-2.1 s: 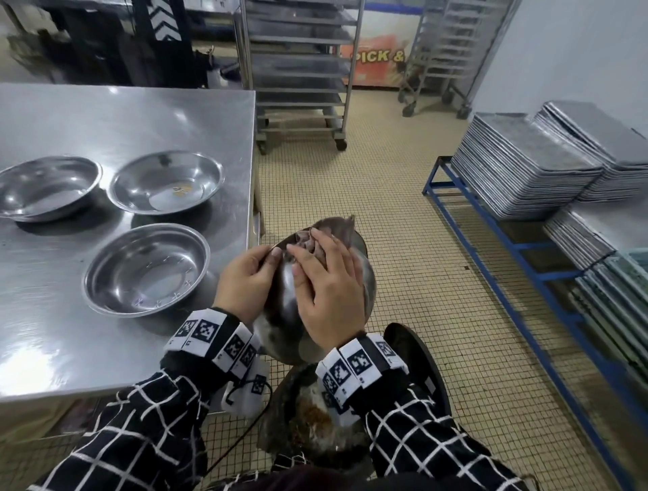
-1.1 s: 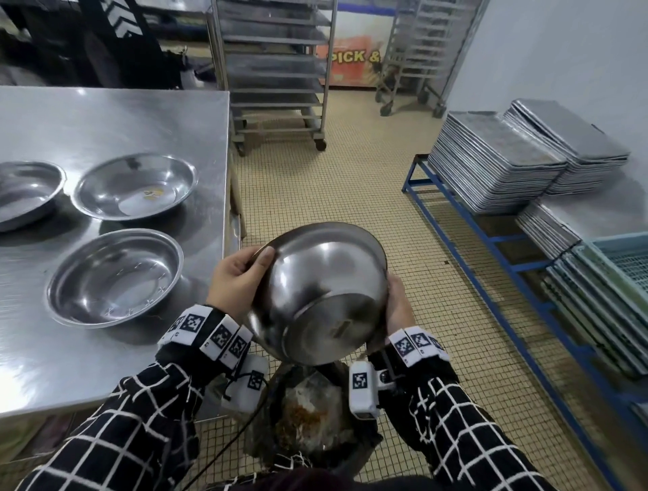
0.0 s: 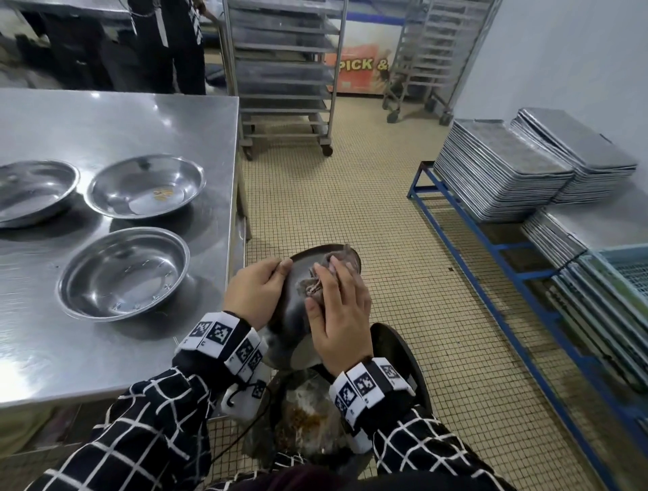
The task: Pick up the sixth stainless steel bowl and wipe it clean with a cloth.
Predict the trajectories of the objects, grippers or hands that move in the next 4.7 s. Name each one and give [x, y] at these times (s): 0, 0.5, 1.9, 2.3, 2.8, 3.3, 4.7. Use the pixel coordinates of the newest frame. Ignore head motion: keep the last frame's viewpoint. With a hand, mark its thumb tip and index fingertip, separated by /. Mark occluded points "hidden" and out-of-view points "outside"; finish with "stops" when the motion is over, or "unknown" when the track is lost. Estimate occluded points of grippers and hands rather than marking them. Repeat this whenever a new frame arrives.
stainless steel bowl: [306, 307] [300, 302] [311, 308] [310, 317] [300, 299] [299, 288] [319, 313]
grey-brown cloth: [324, 275] [330, 255] [387, 276] [331, 260] [323, 251] [326, 259] [339, 254]
left hand: [287, 260]/[283, 285] [277, 256]/[281, 277] [270, 266]/[272, 271] [299, 268]/[297, 277] [280, 250]/[277, 273] [270, 242]/[274, 265] [308, 266]/[303, 275]
right hand: [313, 291]/[318, 266] [319, 281]/[317, 263] [377, 271]/[373, 281] [326, 259]/[326, 261] [313, 280]/[307, 259] [322, 276]/[323, 252] [338, 256]/[337, 256]

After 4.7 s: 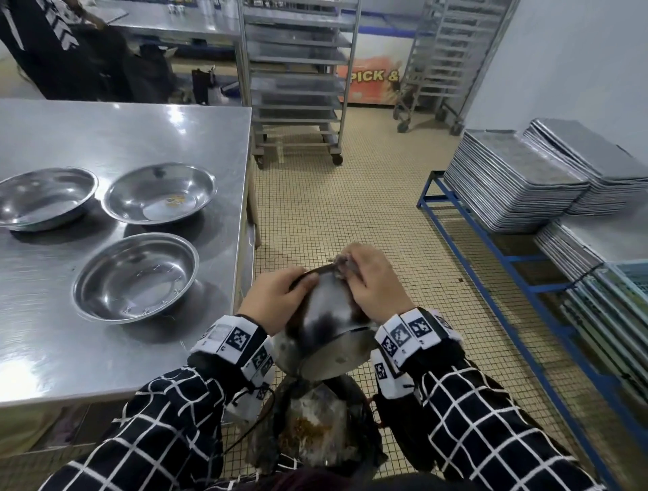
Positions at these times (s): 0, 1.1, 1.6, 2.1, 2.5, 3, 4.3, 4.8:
stainless steel bowl: [324, 322] [307, 298] [316, 303] [326, 318] [310, 309] [315, 305] [326, 321] [325, 306]
grey-brown cloth: [344, 263] [329, 249] [384, 280] [379, 275] [331, 253] [363, 270] [363, 272] [330, 269]
left hand: [313, 275]/[308, 283] [291, 246]/[289, 271] [269, 253]/[279, 271] [292, 283]/[295, 270] [287, 264]/[290, 281] [282, 257]/[285, 273] [308, 283]/[311, 272] [290, 271]/[294, 286]
right hand: [343, 265]/[343, 265] [314, 274]/[318, 248] [380, 277]/[369, 277] [372, 270]/[366, 272] [325, 278]/[326, 257] [371, 262]/[374, 257] [355, 272]/[355, 273] [317, 297]/[321, 269]

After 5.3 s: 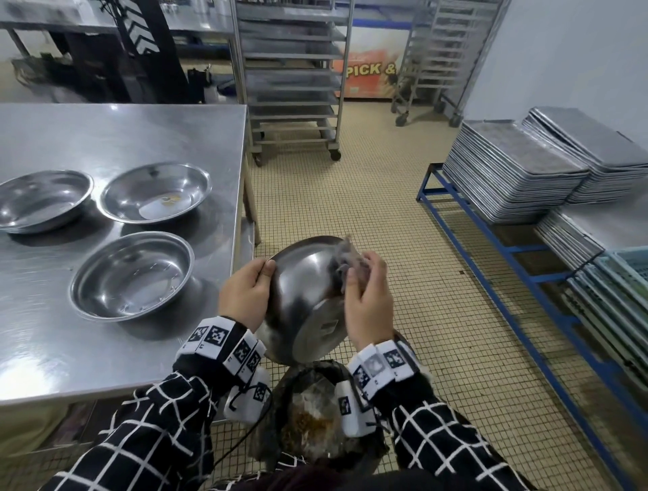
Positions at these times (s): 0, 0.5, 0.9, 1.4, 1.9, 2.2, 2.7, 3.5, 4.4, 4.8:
stainless steel bowl: [306, 300] [307, 306] [318, 308] [316, 297] [320, 300] [315, 247] [301, 229] [322, 245] [315, 195] [323, 201]
grey-brown cloth: [350, 262] [366, 265] [377, 267] [340, 256] [376, 305] [373, 300] [367, 290] [290, 236] [297, 245] [291, 246]
left hand: [271, 261]/[273, 282] [266, 261]/[270, 275] [270, 285]/[274, 275] [279, 262]/[284, 279] [276, 247]/[279, 280] [274, 255]/[249, 225] [254, 257]/[256, 244] [275, 239]/[279, 231] [252, 219]/[261, 205] [273, 214]/[274, 197]
right hand: [344, 271]/[347, 256] [366, 273]/[356, 280] [373, 263]/[370, 267] [322, 280]/[327, 258] [384, 261]/[355, 283] [364, 285]/[366, 274] [374, 263]/[371, 269] [286, 229]/[285, 223] [303, 260]/[291, 243] [294, 244]/[288, 225]

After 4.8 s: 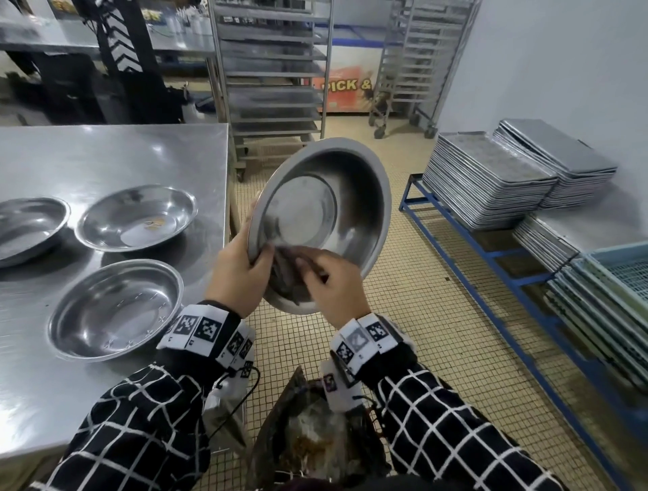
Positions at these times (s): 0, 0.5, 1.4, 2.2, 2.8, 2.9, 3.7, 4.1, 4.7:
stainless steel bowl: [319, 225] [309, 200] [299, 245] [256, 225] [273, 230] [265, 215] [293, 249] [293, 197] [267, 209]
grey-brown cloth: [289, 271] [300, 252] [379, 220] [331, 254] [318, 248] [276, 270] [384, 226] [372, 258] [337, 252]
left hand: [269, 240]/[268, 223] [259, 227]/[261, 224] [243, 268]/[250, 257] [222, 273]/[216, 252] [218, 253]/[221, 238] [211, 248]/[212, 230] [234, 268]/[237, 248] [268, 269]/[230, 231] [231, 246]/[221, 224]
right hand: [292, 269]/[284, 251] [297, 270]/[293, 248] [361, 225]/[374, 227] [313, 270]/[324, 251] [285, 282]/[286, 264] [263, 293]/[259, 278] [359, 224]/[372, 230] [349, 245]/[361, 245] [334, 244]/[334, 236]

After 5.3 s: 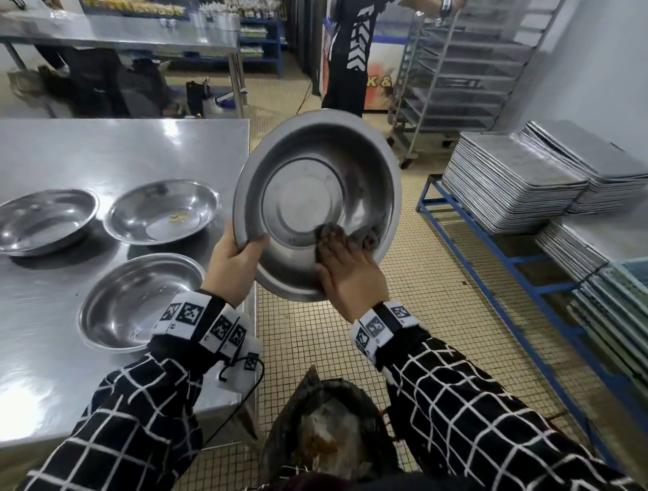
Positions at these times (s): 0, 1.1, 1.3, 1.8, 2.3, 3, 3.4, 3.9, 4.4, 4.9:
stainless steel bowl: [317, 206] [324, 258] [321, 248] [308, 194] [304, 231] [302, 213] [299, 229] [312, 242] [285, 216] [310, 245]
grey-brown cloth: [345, 240] [414, 242] [412, 259] [390, 259] [320, 255] [300, 275] [393, 242] [402, 259] [366, 275] [308, 279]
left hand: [264, 232]/[265, 218] [265, 259]/[270, 251] [270, 254]/[255, 220] [293, 265]/[289, 259] [264, 260]/[261, 240] [251, 234]/[252, 224] [242, 254]/[248, 237] [259, 255]/[226, 227] [249, 264]/[228, 229] [254, 254]/[258, 251]
right hand: [319, 266]/[323, 247] [392, 248]/[403, 248] [390, 260]/[398, 264] [369, 248]/[375, 254] [304, 272]/[312, 244] [291, 306]/[279, 285] [366, 259]/[382, 234] [376, 259]/[380, 252] [384, 258]/[372, 252] [299, 306]/[295, 290]

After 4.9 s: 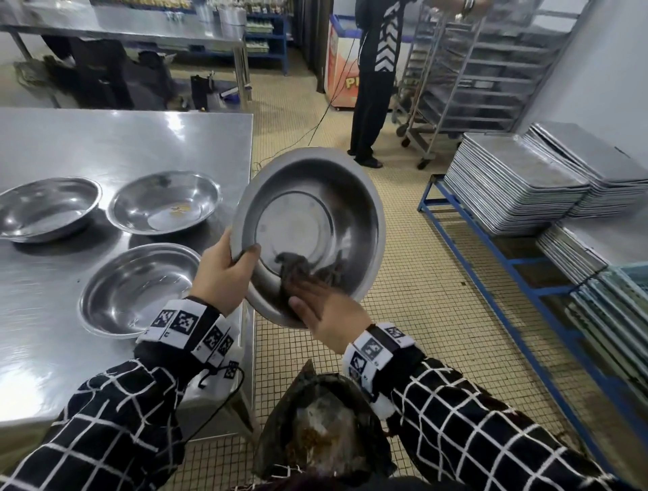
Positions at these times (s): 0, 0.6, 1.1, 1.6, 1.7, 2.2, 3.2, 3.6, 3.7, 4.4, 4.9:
stainless steel bowl: [308, 237] [297, 226] [310, 239] [313, 223] [318, 225] [302, 257] [300, 243] [305, 205] [313, 197] [306, 213] [294, 248]
grey-brown cloth: [306, 271] [331, 270] [392, 238] [397, 258] [403, 249] [393, 244] [387, 252] [381, 243] [391, 235] [387, 238] [388, 241]
left hand: [253, 245]/[257, 241] [252, 248]/[257, 238] [262, 264]/[265, 239] [285, 266]/[271, 248] [286, 263]/[265, 242] [242, 253]/[262, 260] [254, 259]/[273, 267] [310, 255]/[310, 268] [296, 243]/[283, 242] [296, 259]/[312, 276] [240, 240]/[255, 242]
right hand: [295, 297]/[292, 282] [320, 281]/[320, 268] [382, 237]/[383, 249] [381, 249]/[385, 256] [386, 243]/[392, 250] [375, 245]/[382, 255] [372, 246]/[374, 253] [365, 241]/[370, 242] [373, 238]/[377, 237] [369, 236]/[372, 239] [367, 249]/[368, 249]

